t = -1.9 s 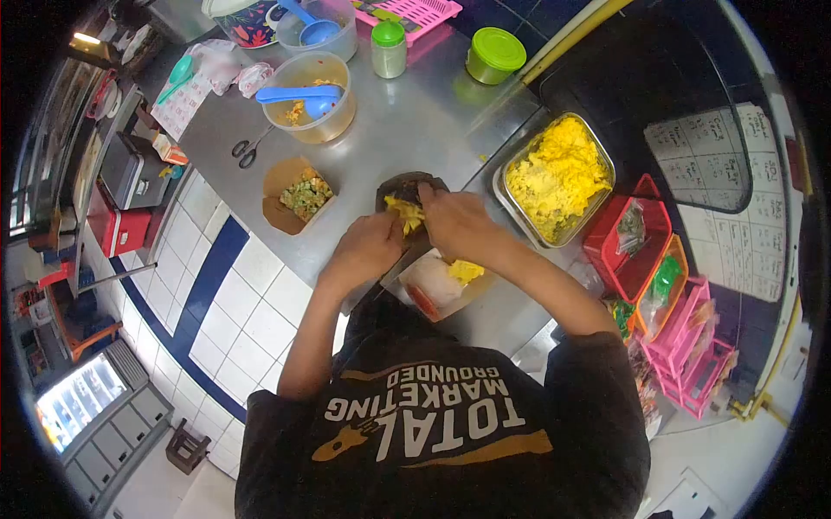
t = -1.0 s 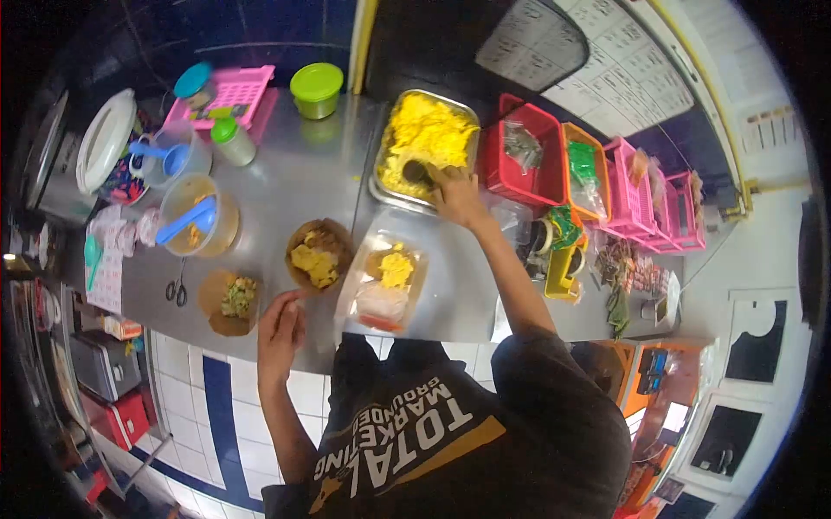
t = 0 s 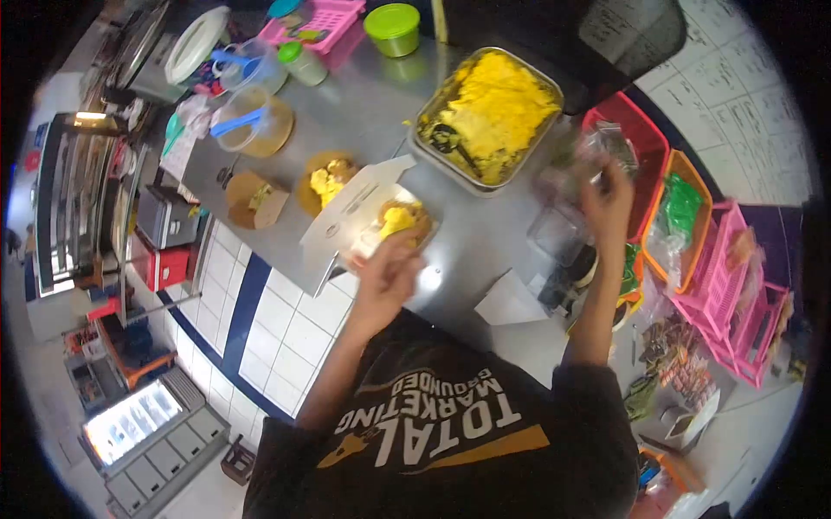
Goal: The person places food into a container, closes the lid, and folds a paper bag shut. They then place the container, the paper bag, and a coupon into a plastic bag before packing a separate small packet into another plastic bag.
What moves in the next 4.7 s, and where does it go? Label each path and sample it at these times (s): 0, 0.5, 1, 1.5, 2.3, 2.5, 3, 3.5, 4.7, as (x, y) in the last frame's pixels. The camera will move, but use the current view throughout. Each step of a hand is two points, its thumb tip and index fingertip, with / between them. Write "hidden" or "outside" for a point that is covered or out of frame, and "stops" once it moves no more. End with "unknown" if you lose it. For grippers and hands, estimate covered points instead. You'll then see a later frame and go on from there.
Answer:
orange Mang Katsu meal box: (387, 231) (390, 231) (379, 234) (379, 234) (379, 234) (379, 234) (379, 234) (379, 234) (414, 264)
clear packet of dark green seaweed: (578, 169) (425, 194) (336, 164) hidden hidden hidden hidden hidden (344, 182)
left hand: (419, 263)/(419, 237) (402, 262)/(399, 257) (267, 270)/(262, 259) (312, 225)/(308, 210) (457, 249)/(442, 234) (466, 288)/(447, 278) (381, 350)/(358, 354) (363, 286)/(349, 281) (386, 251)/(371, 241)
right hand: (578, 167)/(586, 157) (411, 220)/(417, 184) (302, 164)/(309, 160) (331, 232)/(314, 199) (720, 347)/(718, 348) (711, 332)/(711, 335) (712, 336)/(713, 336) (631, 322)/(636, 309) (456, 254)/(473, 266)

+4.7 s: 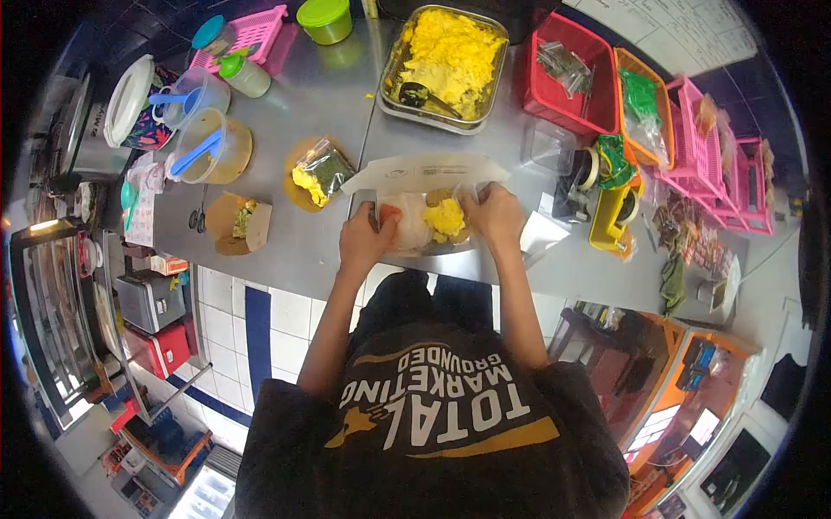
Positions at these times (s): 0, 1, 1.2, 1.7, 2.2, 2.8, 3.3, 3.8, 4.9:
orange Mang Katsu meal box: (428, 219) (440, 223) (445, 221) (444, 223) (437, 225) (438, 228) (450, 228) stops
left hand: (396, 218)/(375, 216) (398, 172)/(409, 169) (405, 156)/(409, 160) (408, 215)/(412, 205) (393, 208)/(392, 196) (392, 221)/(393, 199) (425, 251)/(453, 212) (427, 254)/(460, 221) (425, 253)/(458, 237)
right hand: (465, 196)/(485, 203) (506, 181)/(500, 170) (499, 166)/(495, 163) (492, 216)/(489, 207) (491, 228)/(490, 208) (484, 233)/(483, 211) (463, 264)/(491, 236) (457, 257)/(483, 239) (491, 272)/(488, 250)

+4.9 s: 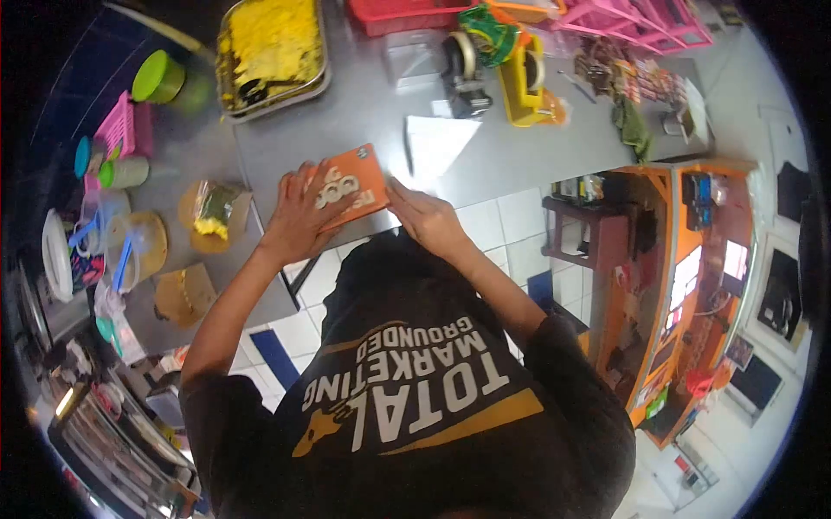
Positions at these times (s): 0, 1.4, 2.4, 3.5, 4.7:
orange Mang Katsu meal box: (343, 188) (355, 166) (355, 164) (563, 172) (582, 169)
brown paper box of egg and meat: (216, 214) (216, 214) (216, 214) (279, 182) (301, 173)
clear packet of dark green seaweed: (219, 202) (219, 202) (219, 202) (285, 179) hidden
left hand: (336, 226)/(355, 194) (363, 205)/(364, 166) (362, 204)/(369, 172) (253, 211)/(255, 194) (311, 188)/(289, 161)
right hand: (409, 209)/(390, 189) (392, 190)/(387, 193) (377, 196)/(380, 190) (563, 200)/(587, 161) (314, 193)/(295, 165)

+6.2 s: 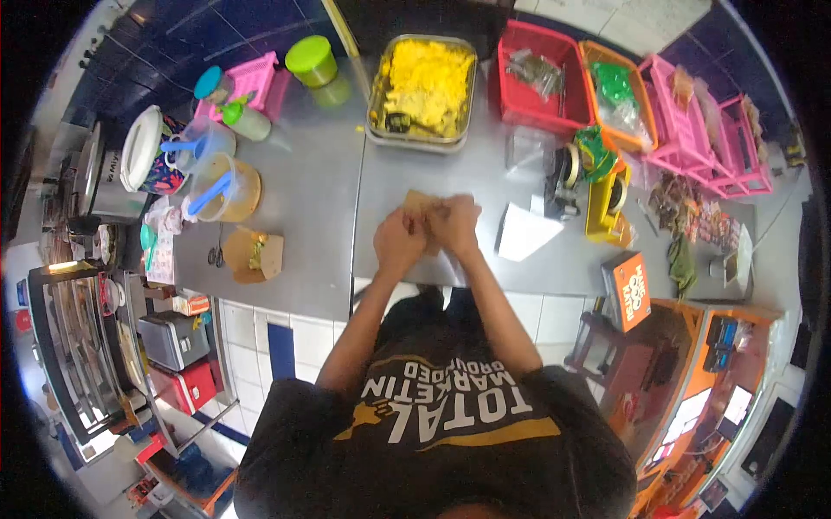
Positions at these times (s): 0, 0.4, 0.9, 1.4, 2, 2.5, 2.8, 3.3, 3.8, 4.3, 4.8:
orange Mang Katsu meal box: (628, 291) (628, 291) (628, 291) (628, 291) (641, 275) (660, 280) stops
brown paper box of egg and meat: (425, 218) (424, 217) (425, 217) (431, 233) (578, 281) (593, 255) (592, 254) (595, 255) (603, 273) (595, 276) (625, 282)
left hand: (417, 217)/(411, 222) (418, 217)/(413, 216) (424, 220)/(421, 214) (434, 231)/(416, 213) (588, 278)/(574, 258) (600, 249)/(583, 235) (601, 248)/(585, 235) (604, 250)/(590, 236) (610, 268)/(597, 250) (602, 272)/(590, 252) (633, 279)/(637, 262)
right hand: (430, 211)/(435, 209) (430, 212)/(432, 207) (435, 213)/(444, 202) (451, 237)/(465, 240) (631, 284)/(659, 269) (611, 221)/(608, 229) (611, 272)/(606, 277) (596, 285)/(596, 290) (631, 248)/(622, 252) (598, 241)/(597, 246) (648, 292)/(635, 287)

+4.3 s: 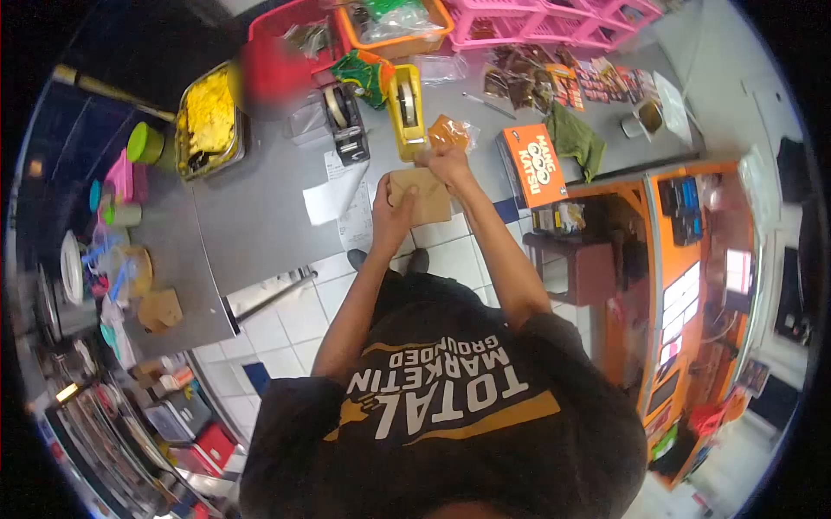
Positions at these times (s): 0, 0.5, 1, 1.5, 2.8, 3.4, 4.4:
brown paper box of egg and meat: (419, 197) (477, 186) (491, 166) stops
brown paper box of salad: (160, 309) (160, 309) (160, 309) (191, 270) (209, 247) stops
left hand: (414, 190)/(398, 175) (477, 178)/(478, 156) (182, 300)/(168, 304) (184, 289)/(189, 285) (207, 256)/(205, 253) stops
right hand: (416, 158)/(418, 164) (513, 185)/(499, 186) (391, 219)/(390, 211) (187, 288)/(165, 248) (221, 244)/(223, 233) (219, 247)/(221, 237) (220, 242)/(227, 241)

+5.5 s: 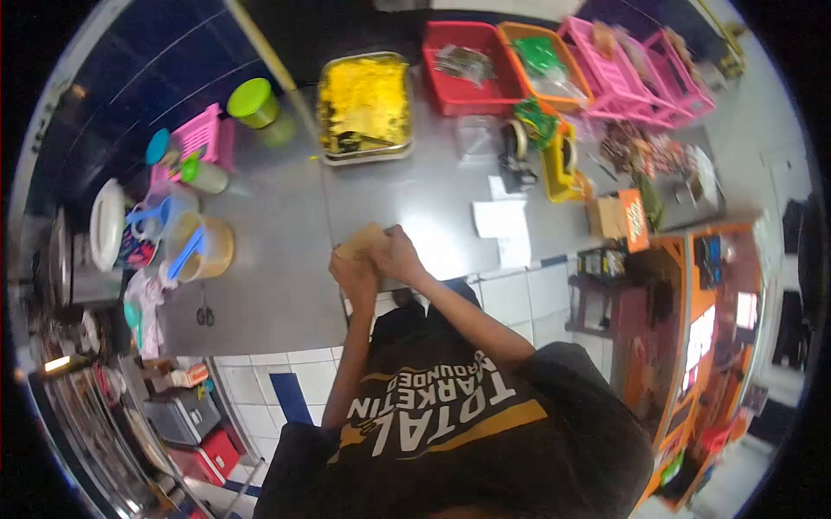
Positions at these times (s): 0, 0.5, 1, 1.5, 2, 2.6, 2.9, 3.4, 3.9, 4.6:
brown paper box of salad: (365, 250) (502, 244) (574, 224) (559, 215) (554, 214) (568, 209) (567, 232) (555, 239) (560, 240) (527, 242)
left hand: (364, 248)/(342, 244) (501, 247)/(485, 217) (583, 222)/(567, 203) (570, 207)/(554, 199) (562, 207)/(546, 199) (580, 203)/(563, 191) (581, 225)/(565, 212) (564, 228)/(549, 214) (575, 222)/(564, 211) (550, 293)/(532, 303)
right hand: (368, 245)/(384, 230) (523, 248)/(541, 225) (598, 221)/(605, 206) (568, 181)/(565, 189) (580, 233)/(576, 232) (582, 244)/(582, 247) (592, 203)/(584, 205) (559, 198)/(558, 204) (629, 243)/(625, 238) (701, 173)/(700, 171)

